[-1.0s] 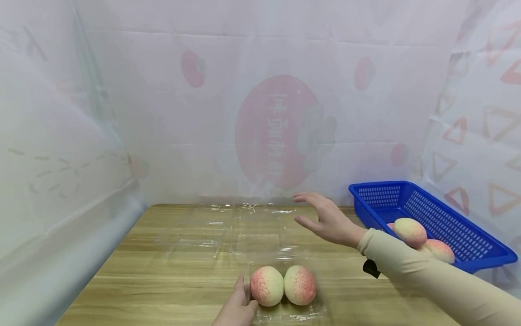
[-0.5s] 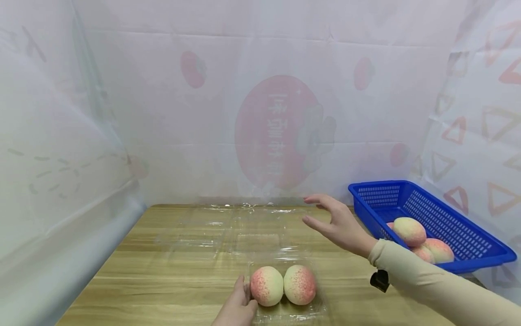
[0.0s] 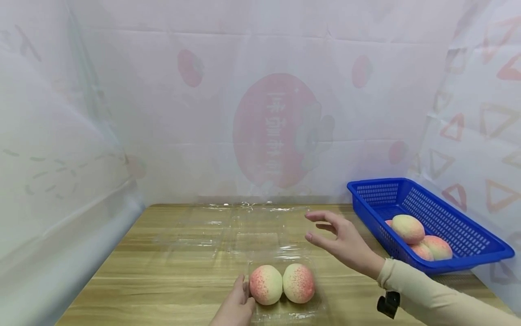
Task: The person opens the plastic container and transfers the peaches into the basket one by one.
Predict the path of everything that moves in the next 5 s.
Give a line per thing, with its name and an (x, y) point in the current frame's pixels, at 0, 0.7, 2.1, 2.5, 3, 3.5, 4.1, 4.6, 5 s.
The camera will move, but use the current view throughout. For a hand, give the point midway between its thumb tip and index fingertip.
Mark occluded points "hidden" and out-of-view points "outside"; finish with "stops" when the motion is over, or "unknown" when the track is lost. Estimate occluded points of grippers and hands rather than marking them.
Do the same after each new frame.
right hand: (299, 226) (299, 250) (290, 272) (287, 278) (284, 285) stops

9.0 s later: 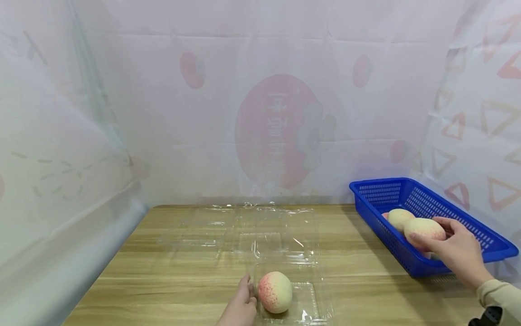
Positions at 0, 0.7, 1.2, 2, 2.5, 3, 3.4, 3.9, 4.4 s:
pink and yellow peach: (424, 234) (425, 236) (424, 244) (420, 250) stops
right hand: (415, 225) (418, 228) (416, 234) (413, 227) (407, 222) (398, 221) (379, 224) (341, 241) (312, 266)

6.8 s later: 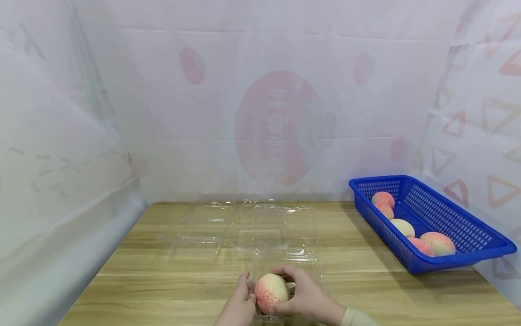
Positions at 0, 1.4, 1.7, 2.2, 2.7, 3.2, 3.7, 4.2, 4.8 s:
pink and yellow peach: (272, 293) (278, 279) (286, 272) (297, 263) (318, 252) (348, 241) (362, 237) (379, 228) (407, 221)
right hand: (262, 289) (270, 275) (279, 268) (292, 258) (314, 248) (343, 237) (359, 233) (378, 224) (406, 217)

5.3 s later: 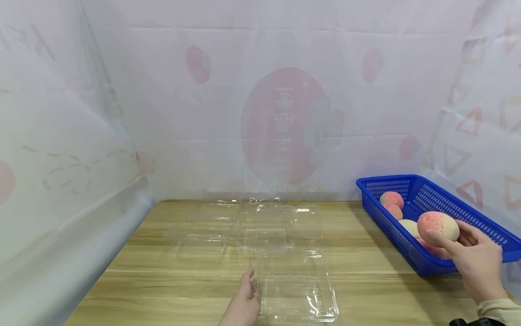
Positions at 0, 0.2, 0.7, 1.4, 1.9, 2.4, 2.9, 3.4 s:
right hand: (432, 223) (433, 226) (428, 226) (436, 222) (438, 225) (438, 224) (402, 225) (363, 237)

